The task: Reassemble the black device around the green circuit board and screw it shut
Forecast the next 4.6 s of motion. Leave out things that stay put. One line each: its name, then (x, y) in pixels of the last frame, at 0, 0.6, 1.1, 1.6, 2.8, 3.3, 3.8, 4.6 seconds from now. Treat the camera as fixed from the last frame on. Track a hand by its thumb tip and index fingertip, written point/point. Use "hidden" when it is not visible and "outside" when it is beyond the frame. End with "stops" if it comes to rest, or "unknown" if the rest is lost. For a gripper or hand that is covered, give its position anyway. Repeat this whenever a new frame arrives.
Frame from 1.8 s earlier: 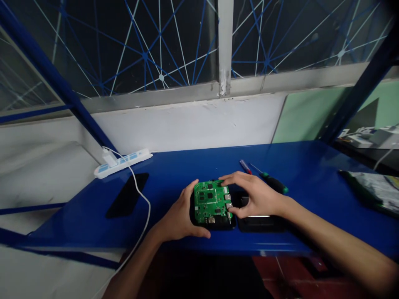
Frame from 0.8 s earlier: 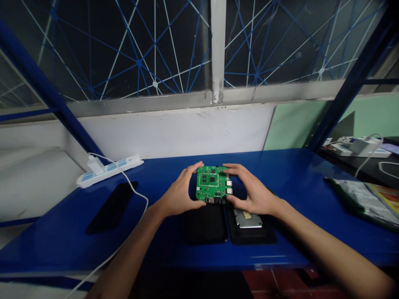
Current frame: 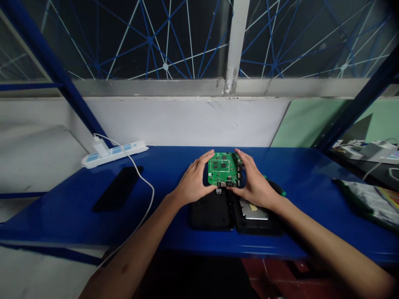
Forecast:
green circuit board: (224, 170) (224, 172) (222, 176) (218, 176) (221, 175) (220, 176) (221, 176) (218, 175)
left hand: (215, 185)/(216, 153) (218, 190)/(218, 155) (219, 189)/(226, 160) (228, 204)/(205, 151) (218, 194)/(211, 151) (218, 194)/(213, 155) (217, 194)/(215, 157) (229, 200)/(208, 155)
right hand: (232, 185)/(237, 150) (228, 189)/(237, 151) (226, 194)/(233, 158) (225, 211)/(229, 156) (231, 195)/(237, 151) (231, 195)/(237, 151) (230, 194)/(235, 153) (226, 206)/(236, 155)

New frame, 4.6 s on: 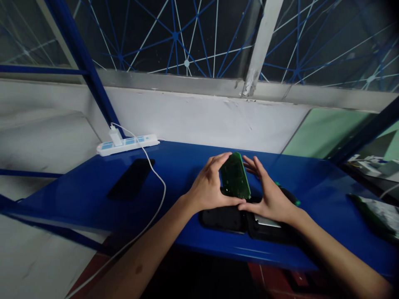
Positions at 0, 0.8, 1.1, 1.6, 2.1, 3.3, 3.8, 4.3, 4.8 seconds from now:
green circuit board: (235, 176) (238, 178) (239, 173) (237, 180) (236, 179) (236, 179) (229, 186) (223, 200) (223, 204)
black device case shell: (223, 217) (223, 217) (223, 217) (223, 217) (223, 217) (223, 217) (223, 217) (223, 224) (202, 209)
left hand: (244, 202)/(231, 154) (243, 209)/(230, 155) (236, 195)/(224, 150) (232, 199)/(233, 156) (231, 197)/(235, 158) (233, 198)/(230, 161) (225, 213)/(216, 165) (211, 242)/(212, 175) (211, 236)/(214, 180)
right hand: (239, 208)/(256, 158) (239, 203)/(250, 157) (244, 195)/(258, 153) (246, 200)/(252, 156) (247, 199)/(251, 157) (254, 192)/(254, 156) (247, 199)/(249, 158) (246, 212)/(238, 166) (248, 215)/(236, 171)

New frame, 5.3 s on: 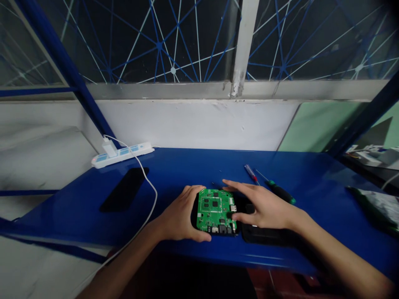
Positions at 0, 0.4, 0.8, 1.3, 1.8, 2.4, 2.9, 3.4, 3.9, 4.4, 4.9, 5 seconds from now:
black cover with white label and metal plate: (265, 233) (265, 233) (265, 233) (259, 221) (239, 185) (207, 179) (207, 179) (208, 177) (212, 177) (208, 180) stops
black device case shell: (195, 216) (194, 217) (194, 217) (196, 219) (217, 231) stops
left hand: (207, 244)/(209, 190) (208, 245)/(207, 202) (209, 244)/(203, 211) (210, 245)/(204, 211) (220, 216)/(211, 170) (216, 203)/(213, 159) (213, 194)/(212, 162) (211, 195)/(208, 163) (211, 193)/(208, 161) (211, 190)/(214, 169) (220, 209)/(201, 157) (220, 210)/(202, 157)
right hand: (235, 218)/(223, 181) (234, 218)/(222, 185) (235, 206)/(226, 180) (274, 253)/(252, 194) (250, 210)/(243, 158) (218, 197)/(219, 153) (216, 195)/(217, 156) (222, 194)/(225, 150) (222, 195)/(227, 150) (216, 197)/(221, 160) (215, 209)/(222, 153) (215, 211)/(221, 153)

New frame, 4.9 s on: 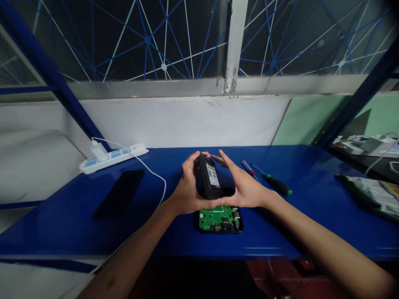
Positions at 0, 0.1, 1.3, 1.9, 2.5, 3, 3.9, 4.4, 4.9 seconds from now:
black cover with white label and metal plate: (210, 176) (210, 176) (215, 172) (214, 172) (214, 175) (215, 181) (222, 208) stops
left hand: (223, 205)/(200, 154) (222, 207)/(201, 154) (215, 191)/(206, 152) (215, 191)/(205, 154) (215, 195)/(211, 157) (216, 204)/(211, 160) (217, 238)/(219, 187) (220, 239)/(216, 186) (218, 231)/(217, 190)
right hand: (217, 206)/(221, 149) (217, 208)/(220, 149) (221, 191)/(226, 145) (221, 191)/(225, 145) (220, 194)/(221, 149) (221, 205)/(217, 155) (230, 240)/(220, 182) (227, 243)/(220, 185) (223, 238)/(218, 187)

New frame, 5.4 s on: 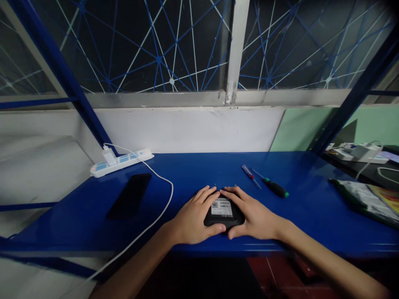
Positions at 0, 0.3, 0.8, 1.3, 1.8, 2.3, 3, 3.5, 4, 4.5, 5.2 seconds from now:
small screwdriver with clear and red handle: (249, 174) (249, 174) (249, 174) (245, 168) (241, 163) (241, 161) (240, 163) (238, 172) (237, 173) (245, 166) (244, 167)
right hand: (229, 243)/(220, 191) (229, 241)/(220, 192) (227, 222)/(220, 193) (239, 167)/(244, 165) (242, 164)/(240, 159) (238, 159)/(243, 154) (245, 154)/(248, 151) (241, 159)/(238, 157) (240, 160)/(238, 158) (247, 155)/(246, 152) (246, 155)/(245, 152)

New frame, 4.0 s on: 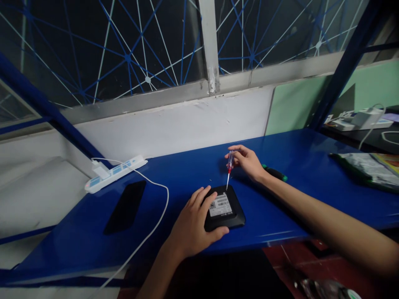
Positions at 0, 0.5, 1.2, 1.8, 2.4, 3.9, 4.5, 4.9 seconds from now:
small screwdriver with clear and red handle: (229, 165) (237, 157) (236, 159) (228, 174) (228, 176) (223, 166) stops
left hand: (222, 228)/(216, 195) (221, 227)/(217, 195) (221, 224)/(210, 191) (222, 218)/(204, 188) (222, 218)/(204, 188) (223, 228)/(209, 190) (222, 226)/(206, 188) (222, 224)/(205, 188)
right hand: (231, 152)/(229, 150) (237, 145)/(236, 141) (236, 145)/(235, 142) (225, 158)/(222, 155) (223, 161)/(219, 159) (226, 154)/(229, 150) stops

